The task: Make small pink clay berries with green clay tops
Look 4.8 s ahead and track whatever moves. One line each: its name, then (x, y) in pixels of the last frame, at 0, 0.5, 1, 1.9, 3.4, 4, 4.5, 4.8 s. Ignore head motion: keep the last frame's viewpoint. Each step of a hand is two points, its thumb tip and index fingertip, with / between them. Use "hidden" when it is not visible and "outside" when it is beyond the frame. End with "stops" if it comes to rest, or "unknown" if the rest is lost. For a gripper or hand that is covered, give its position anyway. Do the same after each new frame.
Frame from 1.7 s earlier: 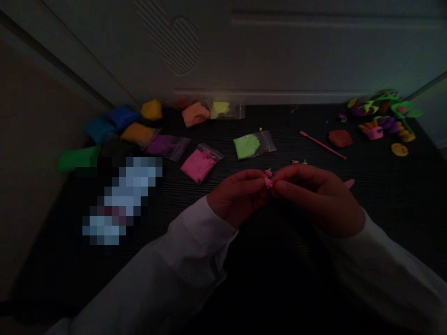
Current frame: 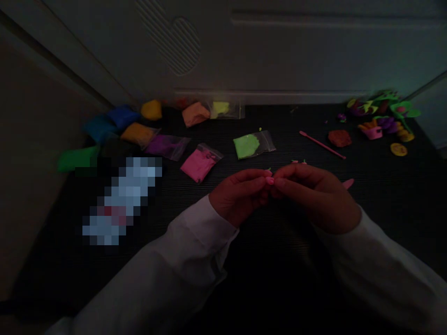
small pink clay berry: (270, 181) (269, 178) (266, 174) (273, 175) (259, 167) (250, 159) stops
left hand: (268, 182)/(269, 175) (265, 177)/(269, 175) (261, 174)/(266, 178) (265, 177)/(267, 173) (255, 168)/(256, 164) (246, 160)/(247, 154) (247, 164)/(245, 153) (245, 161)/(244, 153)
right hand: (275, 184)/(273, 185) (277, 181)/(273, 183) (277, 182)/(273, 179) (271, 185)/(270, 177) (285, 170)/(287, 158) (283, 169)/(284, 158) (278, 173)/(276, 159) (269, 183)/(266, 166)

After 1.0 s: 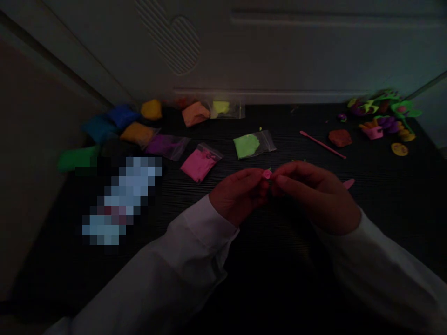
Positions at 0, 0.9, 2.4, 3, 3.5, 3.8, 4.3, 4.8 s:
small pink clay berry: (267, 174) (273, 175) (261, 166) (251, 158) (250, 158) (248, 158) (244, 158) (239, 156)
left hand: (262, 173)/(266, 177) (266, 177)/(267, 173) (255, 167)/(256, 164) (246, 160)/(247, 153) (247, 164)/(245, 153) (245, 161)/(244, 153) (241, 157)/(240, 151) (239, 156)/(237, 149)
right hand: (278, 181)/(274, 179) (271, 185)/(270, 177) (285, 170)/(287, 157) (283, 169)/(284, 157) (279, 173)/(277, 159) (269, 183)/(266, 165) (270, 180)/(266, 167) (273, 180)/(269, 168)

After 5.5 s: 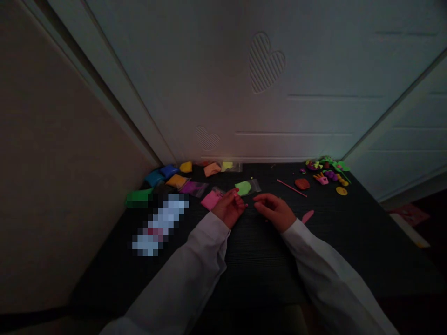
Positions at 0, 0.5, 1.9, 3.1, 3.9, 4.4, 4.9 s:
small pink clay berry: (237, 195) (237, 194) (251, 207) (250, 214) stops
zip bag of light green clay: (246, 187) (246, 187) (246, 187) (247, 186) (256, 187) (259, 191) (260, 194)
left hand: (237, 194)/(237, 190) (239, 195)/(238, 189) (251, 200)/(251, 195) (245, 195)/(244, 188) (251, 199)/(253, 184) (250, 201)/(257, 187) (253, 204)/(261, 196)
right hand: (255, 206)/(254, 201) (254, 205)/(254, 201) (250, 213)/(251, 205) (272, 193)/(271, 192) (273, 191)/(270, 185) (271, 195)/(267, 189) (267, 198)/(265, 196)

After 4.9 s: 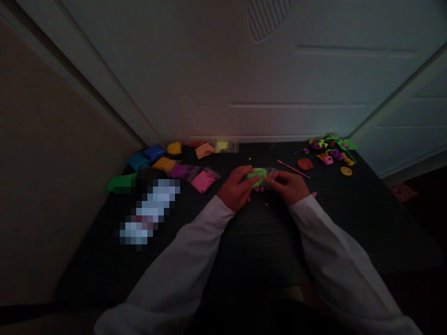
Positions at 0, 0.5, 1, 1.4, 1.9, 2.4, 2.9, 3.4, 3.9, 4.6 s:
zip bag of light green clay: (260, 177) (253, 183) (249, 181) (239, 172) (237, 171) (240, 173) stops
left hand: (251, 187)/(261, 178) (255, 184)/(252, 175) (252, 181)/(245, 173) (242, 172)/(234, 166) (240, 171)/(234, 166) (243, 173)/(236, 167) stops
right hand: (267, 181)/(265, 179) (262, 188)/(260, 183) (266, 181)/(265, 179) (273, 173)/(270, 170) (275, 171)/(271, 171) (273, 174)/(270, 169) (273, 175)/(270, 168) (274, 174)/(272, 170) (275, 175)/(276, 172) (274, 179)/(272, 176)

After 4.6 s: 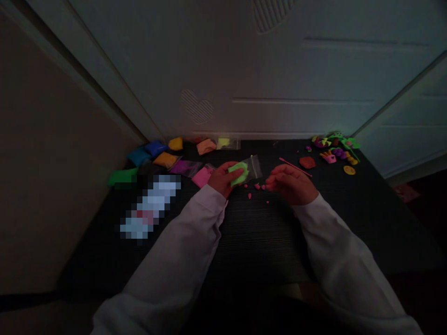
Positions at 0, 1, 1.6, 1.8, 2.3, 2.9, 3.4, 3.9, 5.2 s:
zip bag of light green clay: (242, 171) (242, 171) (242, 172) (242, 172) (243, 173) (246, 176) (251, 182) (252, 183) (243, 172)
left hand: (246, 171)/(240, 165) (245, 170)/(240, 165) (245, 171)/(240, 166) (244, 170)/(240, 165) (246, 173)/(241, 167) (248, 176)/(244, 170) (253, 181)/(248, 175) (255, 184)/(251, 178) (246, 171)/(240, 167)
right hand: (276, 177)/(274, 173) (253, 229)/(245, 224) (254, 223)/(255, 223) (253, 225)/(252, 225) (255, 217)/(253, 215) (272, 179)/(269, 175) (264, 186)/(261, 183) (259, 187)/(259, 185) (270, 178)/(270, 178)

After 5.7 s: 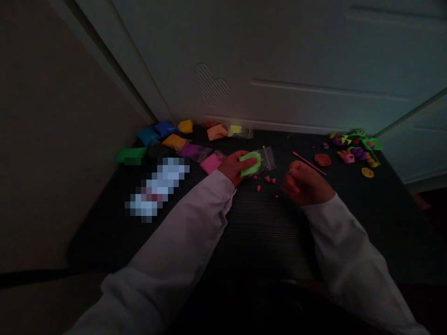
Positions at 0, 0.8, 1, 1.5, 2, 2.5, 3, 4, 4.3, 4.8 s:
zip bag of light green clay: (255, 162) (255, 162) (255, 162) (258, 165) (256, 168) (260, 181) (259, 179) (255, 191) (255, 186) (253, 157)
left hand: (258, 161)/(253, 157) (259, 161)/(255, 157) (259, 161)/(254, 157) (259, 167)/(252, 158) (260, 162)/(260, 158) (268, 180)/(269, 173) (267, 173)/(265, 168) (268, 175)/(266, 177) (264, 169)/(264, 171) (244, 148)/(240, 145)
right hand: (291, 171)/(294, 173) (286, 188)/(278, 178) (289, 187)/(284, 186) (291, 169)/(288, 170) (284, 168)/(278, 168) (273, 176)/(274, 178) (273, 178)/(273, 184) (267, 182)/(272, 191) (267, 179)/(279, 192) (276, 172)/(275, 183)

